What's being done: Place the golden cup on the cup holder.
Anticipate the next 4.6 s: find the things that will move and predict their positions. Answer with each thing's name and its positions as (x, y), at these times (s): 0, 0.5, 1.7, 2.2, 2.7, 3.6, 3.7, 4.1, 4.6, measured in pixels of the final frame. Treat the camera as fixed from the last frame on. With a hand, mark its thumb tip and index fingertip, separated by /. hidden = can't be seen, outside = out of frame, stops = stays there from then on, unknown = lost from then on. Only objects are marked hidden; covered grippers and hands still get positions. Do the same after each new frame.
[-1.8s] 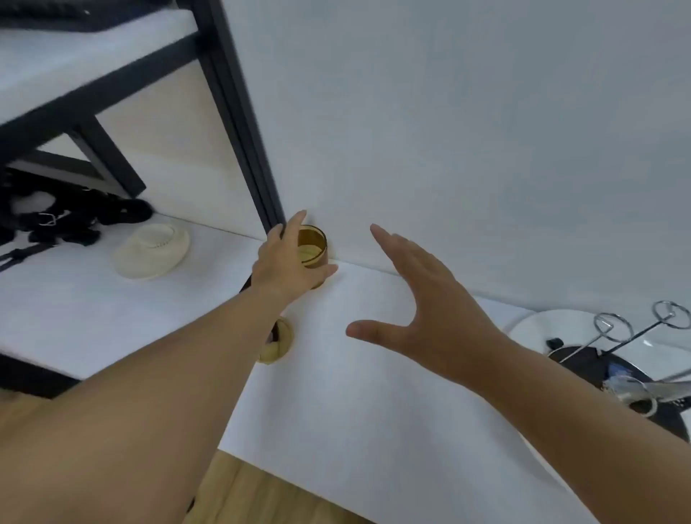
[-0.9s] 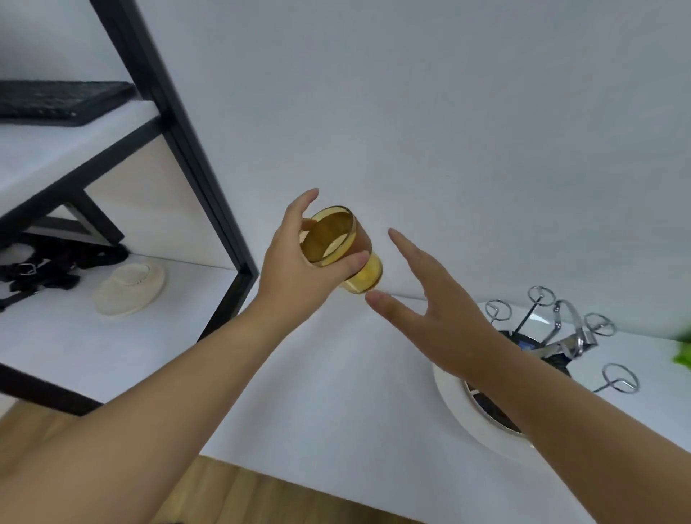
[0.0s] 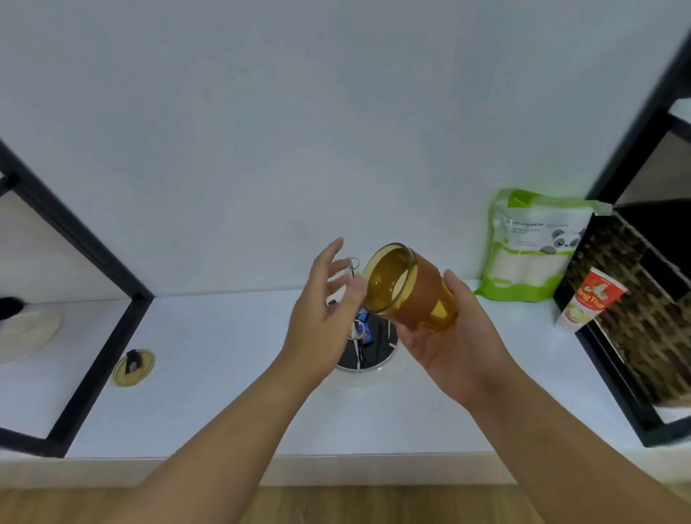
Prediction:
golden glass cup with brown band: (410, 287) (421, 305) (347, 334) (346, 340) (343, 341) (356, 336) (355, 339) (333, 339) (323, 334)
round cup holder with metal prongs: (365, 338) (365, 338) (348, 336) (343, 338) (343, 338) (365, 332) (367, 332) (357, 338) (351, 339)
left hand: (362, 275)/(346, 239) (324, 307)/(320, 288) (325, 314)/(322, 301) (323, 312)/(320, 300) (323, 312)/(320, 298) (373, 336)/(355, 312) (368, 339)/(353, 313) (332, 334)/(328, 306) (319, 322)/(318, 291)
right hand: (439, 273)/(404, 277) (450, 291)/(422, 296) (338, 338)/(347, 266) (344, 350)/(348, 275) (339, 352)/(345, 278) (375, 363)/(382, 278) (375, 369)/(382, 285) (358, 378)/(353, 300) (348, 380)/(340, 304)

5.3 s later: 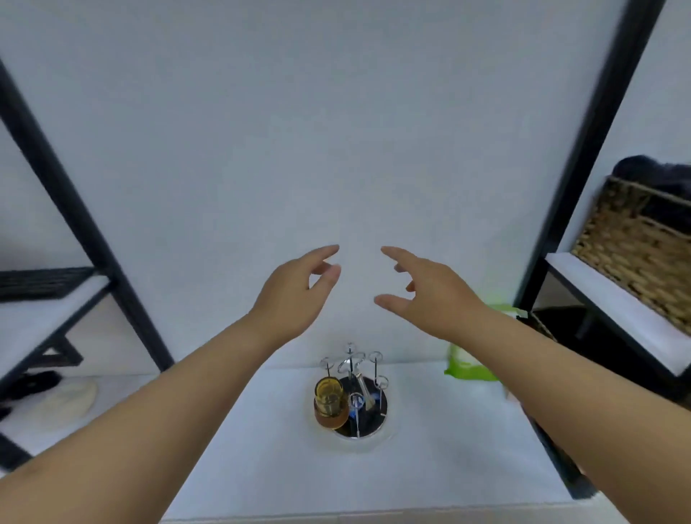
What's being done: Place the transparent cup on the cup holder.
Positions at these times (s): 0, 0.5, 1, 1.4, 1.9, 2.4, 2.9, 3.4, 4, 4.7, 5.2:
left hand: (335, 266)/(337, 246) outside unknown

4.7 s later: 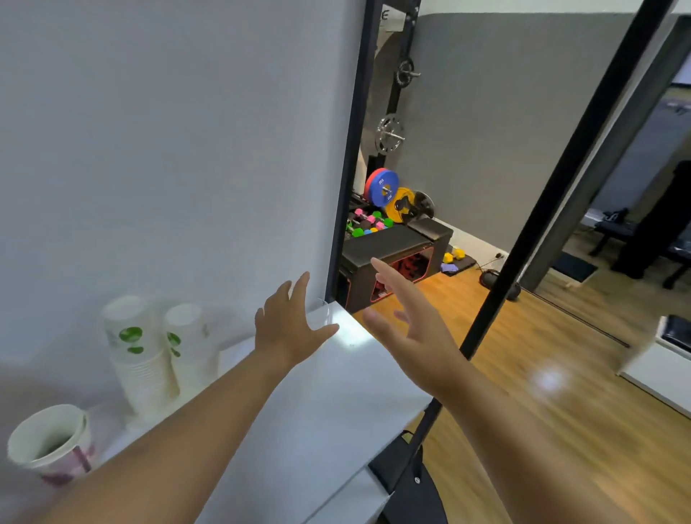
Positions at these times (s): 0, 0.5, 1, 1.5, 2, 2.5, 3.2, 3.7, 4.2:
transparent cup with cartoon print: (321, 318) (319, 314) (328, 287) (419, 253) hidden hidden hidden hidden hidden
left hand: (339, 322)/(304, 272) (337, 324)/(315, 290) (349, 290)/(322, 255) (473, 237)/(390, 155) unknown
right hand: (363, 307)/(375, 255) (339, 302)/(353, 259) (343, 308)/(363, 255) (401, 355)/(464, 210) unknown

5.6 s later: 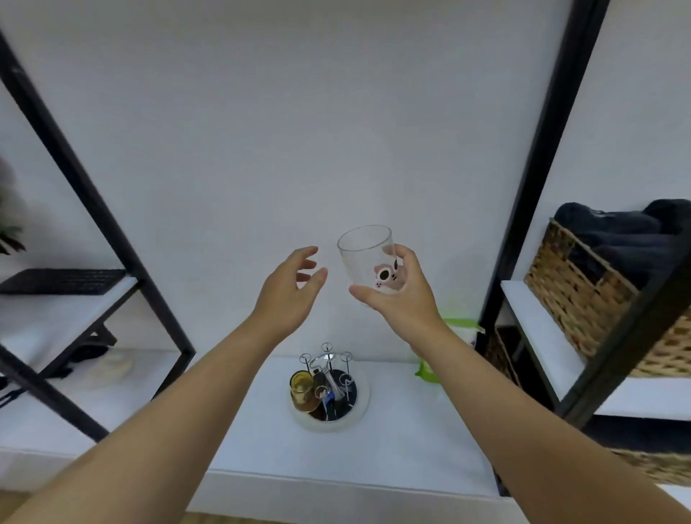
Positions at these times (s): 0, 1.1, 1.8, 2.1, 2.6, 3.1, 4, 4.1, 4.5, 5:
golden glass cup with brown band: (303, 391) (307, 391) (311, 390) (311, 390) (309, 388) (307, 385) (305, 387) (305, 387) (305, 385) (299, 371)
transparent cup with cartoon print: (371, 263) (331, 393) (323, 403) (306, 399) (303, 395) (303, 398) (304, 402) (304, 402) (301, 403) (294, 403)
left hand: (323, 266)/(317, 247) (301, 379)/(302, 361) (301, 391)/(300, 377) (301, 388)/(300, 374) (303, 388)/(300, 370) (300, 384)/(298, 367) (298, 384)/(297, 368) (298, 384)/(297, 369) (296, 382)/(298, 367) (292, 375)/(293, 363)
right hand: (350, 289)/(382, 249) (326, 405)/(350, 382) (328, 406)/(346, 375) (315, 400)/(329, 357) (309, 399)/(317, 358) (308, 401)/(320, 361) (310, 409)/(317, 369) (310, 410)/(317, 371) (304, 407)/(316, 369) (304, 414)/(316, 368)

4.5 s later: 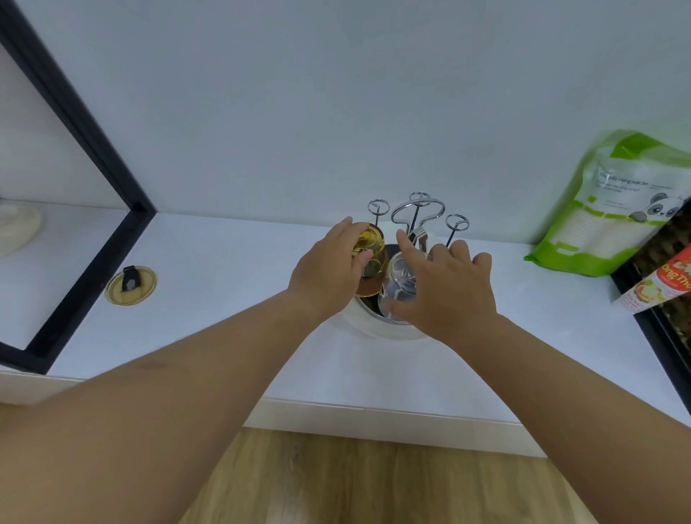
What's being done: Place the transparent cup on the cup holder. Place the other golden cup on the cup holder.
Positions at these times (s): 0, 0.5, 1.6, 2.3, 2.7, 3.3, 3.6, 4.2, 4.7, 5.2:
golden glass cup with brown band: (370, 258) (364, 232) (374, 212) (374, 212) (374, 212) (374, 212) (374, 212) (374, 212) hidden hidden
transparent cup with cartoon print: (399, 281) (392, 279) (378, 261) (378, 262) (388, 253) (388, 253) (388, 253) hidden hidden hidden
round cup holder with metal prongs: (391, 286) (400, 280) (398, 283) (401, 284) (416, 278) (416, 278) (416, 278) (416, 278) hidden hidden
left hand: (365, 247)/(365, 222) (359, 233)/(358, 212) (381, 262)/(367, 224) (380, 265)/(364, 219) (374, 229)/(362, 195) unknown
right hand: (382, 293)/(405, 226) (389, 305)/(413, 221) (404, 271)/(409, 258) (402, 274)/(415, 248) (423, 244)/(439, 213) unknown

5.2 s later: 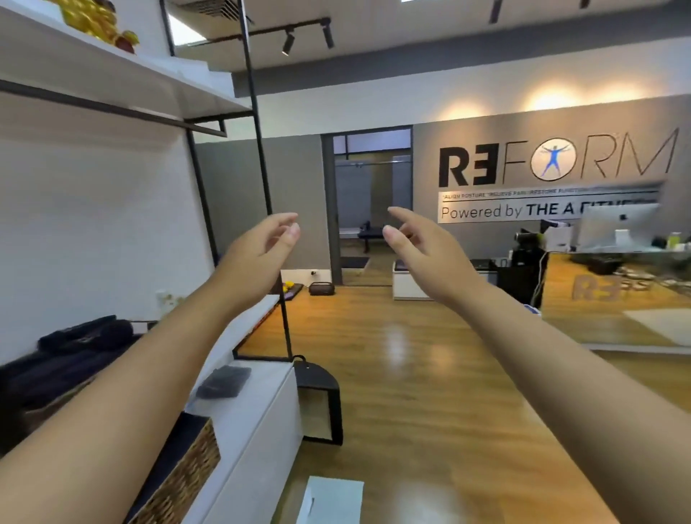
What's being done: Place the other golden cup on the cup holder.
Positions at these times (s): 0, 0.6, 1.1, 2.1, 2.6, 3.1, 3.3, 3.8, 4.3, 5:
left hand: (295, 225)/(298, 210) (451, 231)/(454, 224) (564, 221)/(577, 217) outside outside unknown
right hand: (388, 227)/(389, 206) (491, 229)/(498, 222) (621, 219)/(646, 212) outside outside unknown

